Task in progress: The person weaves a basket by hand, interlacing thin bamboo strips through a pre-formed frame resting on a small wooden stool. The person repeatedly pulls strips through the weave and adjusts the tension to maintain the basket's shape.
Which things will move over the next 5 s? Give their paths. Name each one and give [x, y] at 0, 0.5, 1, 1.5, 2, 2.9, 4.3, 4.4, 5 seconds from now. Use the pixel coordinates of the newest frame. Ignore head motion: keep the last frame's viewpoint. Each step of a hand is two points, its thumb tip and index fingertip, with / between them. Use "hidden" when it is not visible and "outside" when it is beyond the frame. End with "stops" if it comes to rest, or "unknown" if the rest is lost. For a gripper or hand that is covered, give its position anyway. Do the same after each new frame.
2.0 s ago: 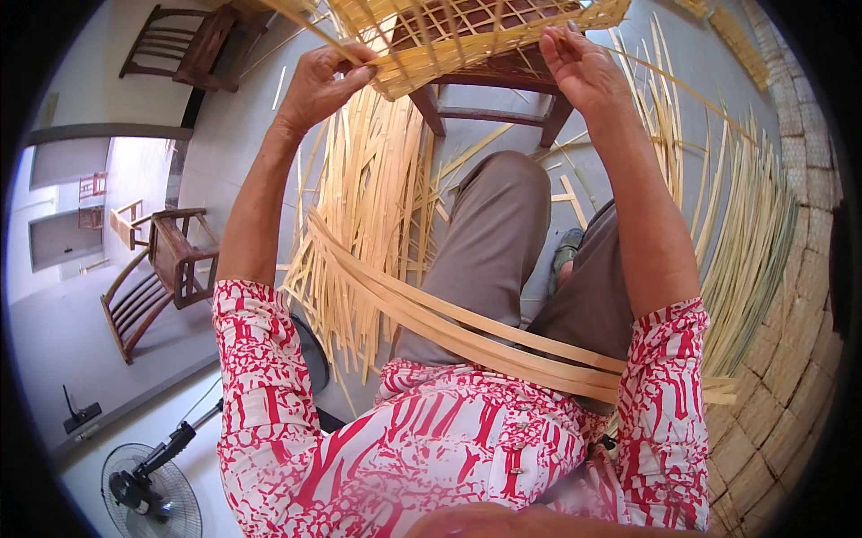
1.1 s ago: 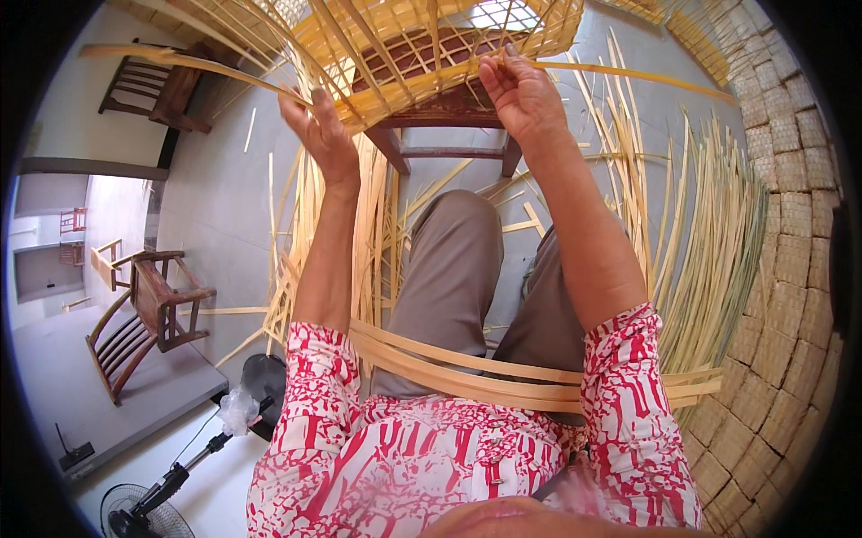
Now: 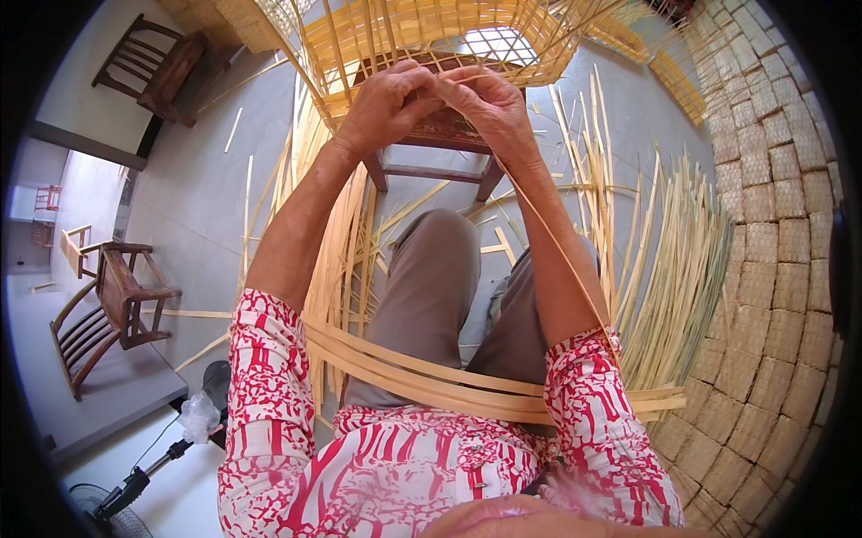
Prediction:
half-woven bamboo basket: [424, 47] [434, 43] [438, 48] [421, 93] [421, 74] [423, 67] [415, 52] [413, 50] [421, 51]
thin bamboo strip: [532, 208] [624, 119] [582, 120] [586, 140] [602, 164] [573, 103] [605, 226] [596, 225] [649, 157]
left hand: [437, 101]/[435, 89] [441, 84]/[437, 82] [426, 96]/[427, 71] [404, 156]/[409, 139] [462, 118]/[455, 110] [459, 97]/[461, 94] [485, 99]/[487, 87] [485, 100]/[487, 89] [487, 86]/[483, 81]
right hand: [449, 82]/[442, 77] [487, 107]/[479, 99] [459, 103]/[459, 98] [514, 118]/[504, 122] [532, 115]/[521, 111] [495, 108]/[489, 100] [493, 71]/[496, 45] [493, 71]/[495, 62] [576, 52]/[571, 50]

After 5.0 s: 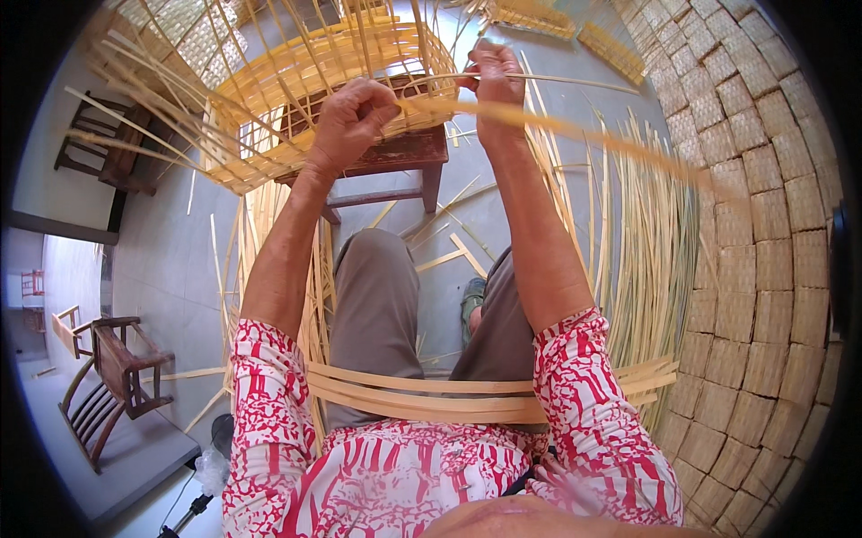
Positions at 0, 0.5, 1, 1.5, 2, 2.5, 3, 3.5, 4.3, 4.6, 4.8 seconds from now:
half-woven bamboo basket: [327, 91] [327, 95] [359, 124] [367, 137] [389, 147] [395, 149] [405, 142] [402, 163] [407, 188] [376, 140] [359, 114]
thin bamboo strip: [572, 130] [543, 98] [553, 153] [558, 187] [555, 184] [553, 181] [550, 174] [553, 153] [436, 151] [392, 154] [494, 100]
left hand: [396, 107]/[391, 104] [387, 100]/[395, 90] [338, 132]/[343, 121] [343, 133]/[339, 117] [382, 108]/[380, 110] [371, 106]/[369, 102] [405, 144]/[406, 132] [395, 165]/[398, 154] [400, 173]/[387, 135] [374, 166]/[368, 148] [358, 149]/[353, 146]
right hand: [474, 49]/[471, 47] [473, 60]/[473, 56] [437, 132]/[435, 121] [440, 137]/[434, 133] [436, 138]/[432, 133] [438, 137]/[432, 131] [432, 143]/[429, 136] [428, 159]/[438, 155] [411, 174]/[432, 152] [398, 150]/[422, 144] [403, 124]/[408, 117]

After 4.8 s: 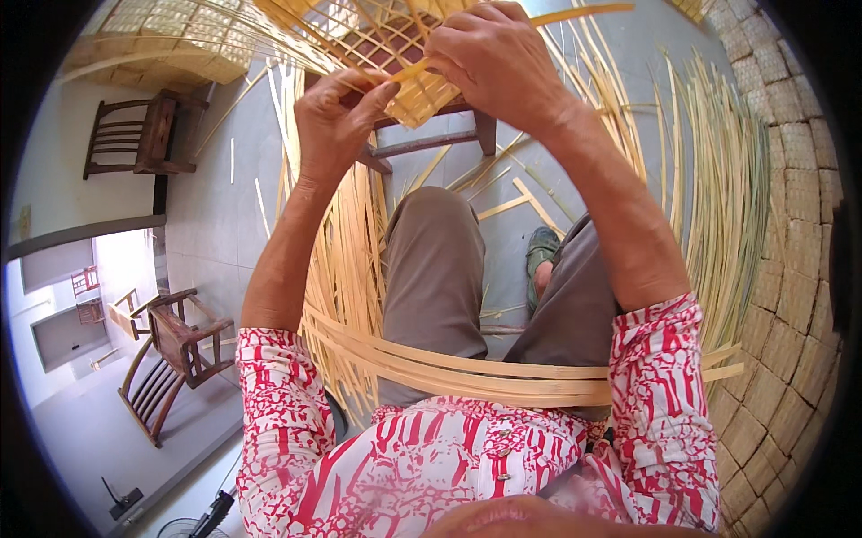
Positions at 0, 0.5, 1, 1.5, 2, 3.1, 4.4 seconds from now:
half-woven bamboo basket: [384, 47] [380, 19] [368, 14] [372, 19] [382, 22] [405, 27] [406, 60]
thin bamboo strip: [545, 19] [535, 41] [541, 177] [551, 130] [564, 86] [550, 6] outside
left hand: [390, 86]/[385, 85] [397, 81]/[393, 80] [401, 86]/[396, 84] [404, 82]/[398, 82] [406, 82]/[399, 79] [401, 67]/[394, 73] [397, 76]/[392, 66]
right hand: [437, 51]/[443, 44] [490, 35]/[476, 31] [401, 57]/[407, 66] [462, 22]/outside outside outside [482, 66]/[484, 66]

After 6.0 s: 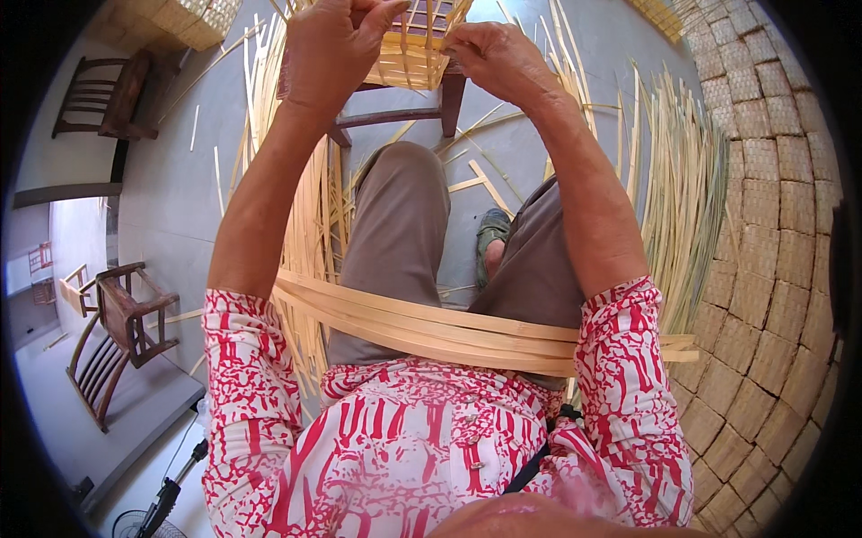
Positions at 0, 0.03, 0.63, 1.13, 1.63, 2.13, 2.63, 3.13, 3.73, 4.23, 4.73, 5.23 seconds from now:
half-woven bamboo basket: [411, 38] [410, 38] [393, 29] [422, 51] [429, 86] [446, 76] outside outside outside outside outside outside
thin bamboo strip: [438, 44] [437, 45] [432, 40] [418, 58] [244, 112] [317, 4] outside outside [385, 30] [406, 36] [420, 29] outside
left hand: [405, 4]/[402, 3] [412, 10]/[410, 9] [430, 40]/[432, 30] [406, 70]/[409, 63] [402, 123]/[417, 120] [396, 100]/[407, 72] [351, 51]/[347, 53] [358, 46]/[353, 47] [353, 49]/[351, 44] [360, 49]/[356, 44] [362, 33]/[360, 30] [360, 24]/[365, 24]
right hand: [455, 45]/[451, 41] [454, 45]/[450, 41] [442, 48]/[444, 47] [436, 64]/[449, 58] [430, 106]/[458, 77] [421, 89]/[443, 60] [481, 16]/[487, 15] [429, 44]/[410, 39] [438, 34]/[431, 20] [419, 1]/outside outside/[407, 3] [437, 6]/outside

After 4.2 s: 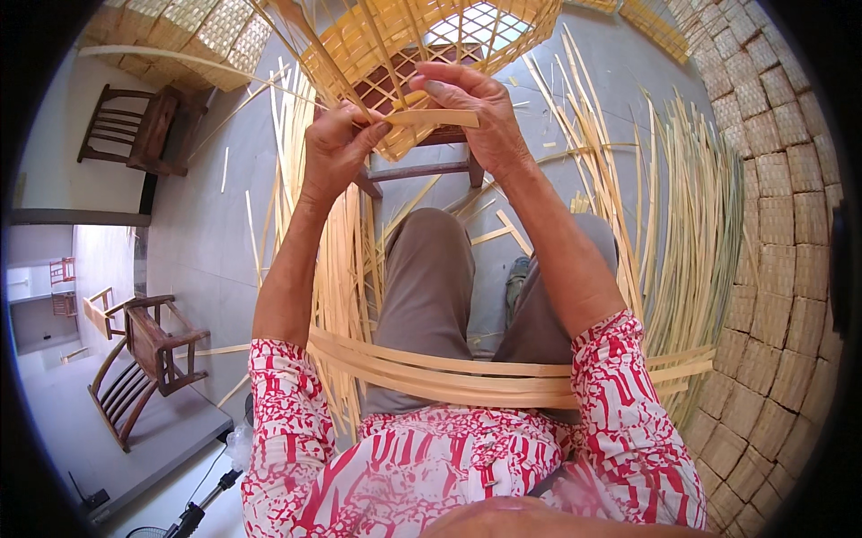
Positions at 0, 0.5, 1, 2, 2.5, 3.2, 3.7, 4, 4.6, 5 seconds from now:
half-woven bamboo basket: [418, 54] [421, 51] [421, 53] [393, 85] [387, 112] [409, 112] [412, 85] [420, 73] stops
thin bamboo strip: [424, 117] [435, 109] [427, 77] [416, 91] hidden hidden hidden hidden hidden hidden
thin bamboo strip: hidden hidden hidden hidden hidden hidden hidden [457, 320] [422, 200] [472, 147]
left hand: [386, 128]/[383, 124] [386, 113]/[385, 110] [385, 104]/[389, 103] [392, 108]/[399, 90] [290, 142]/[272, 119] [342, 117]/[341, 112] [359, 160]/[353, 140] [352, 306]/[353, 290] [397, 215]/[378, 206] [457, 175]/[432, 159]
right hand: [432, 87]/[416, 71] [436, 73]/[422, 86] [448, 86]/[452, 64] [451, 49]/[456, 48] [470, 88]/[467, 87] [456, 83]/[452, 84] [473, 98]/[458, 81] [476, 271]/[474, 277] [567, 215]/[571, 225] [647, 169]/[645, 174]

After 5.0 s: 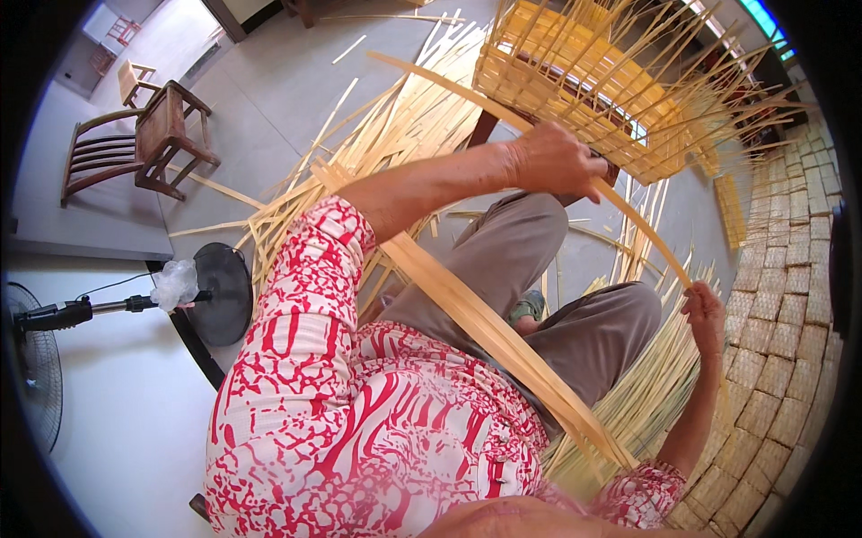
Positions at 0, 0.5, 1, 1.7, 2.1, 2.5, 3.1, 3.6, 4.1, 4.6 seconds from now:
half-woven bamboo basket: [586, 87] [586, 87] [586, 87] [586, 87] [586, 87] [586, 87] [624, 140] [655, 166] [670, 189] [682, 194]
thin bamboo strip: [599, 186] [624, 207] [533, 264] [518, 230] [632, 222] [638, 245] [663, 297] [752, 308] [702, 266] [696, 292]
left hand: [592, 196]/[582, 170] [491, 132]/[478, 117] [387, 251]/[398, 231] [546, 304]/[543, 279] [606, 214]/[606, 198] [496, 156]/[484, 148] [587, 148]/[594, 124] [667, 136]/[655, 95] [713, 173]/[703, 141] [734, 220]/[739, 180]
right hand: [691, 294]/[687, 296] [707, 347]/[701, 348] [623, 372]/[619, 372] [629, 391]/[627, 403] [705, 356]/[704, 373] [646, 269]/[664, 271] [698, 365]/[692, 380] [750, 416]/[749, 407] [753, 327]/[752, 315] [736, 341]/[737, 333]

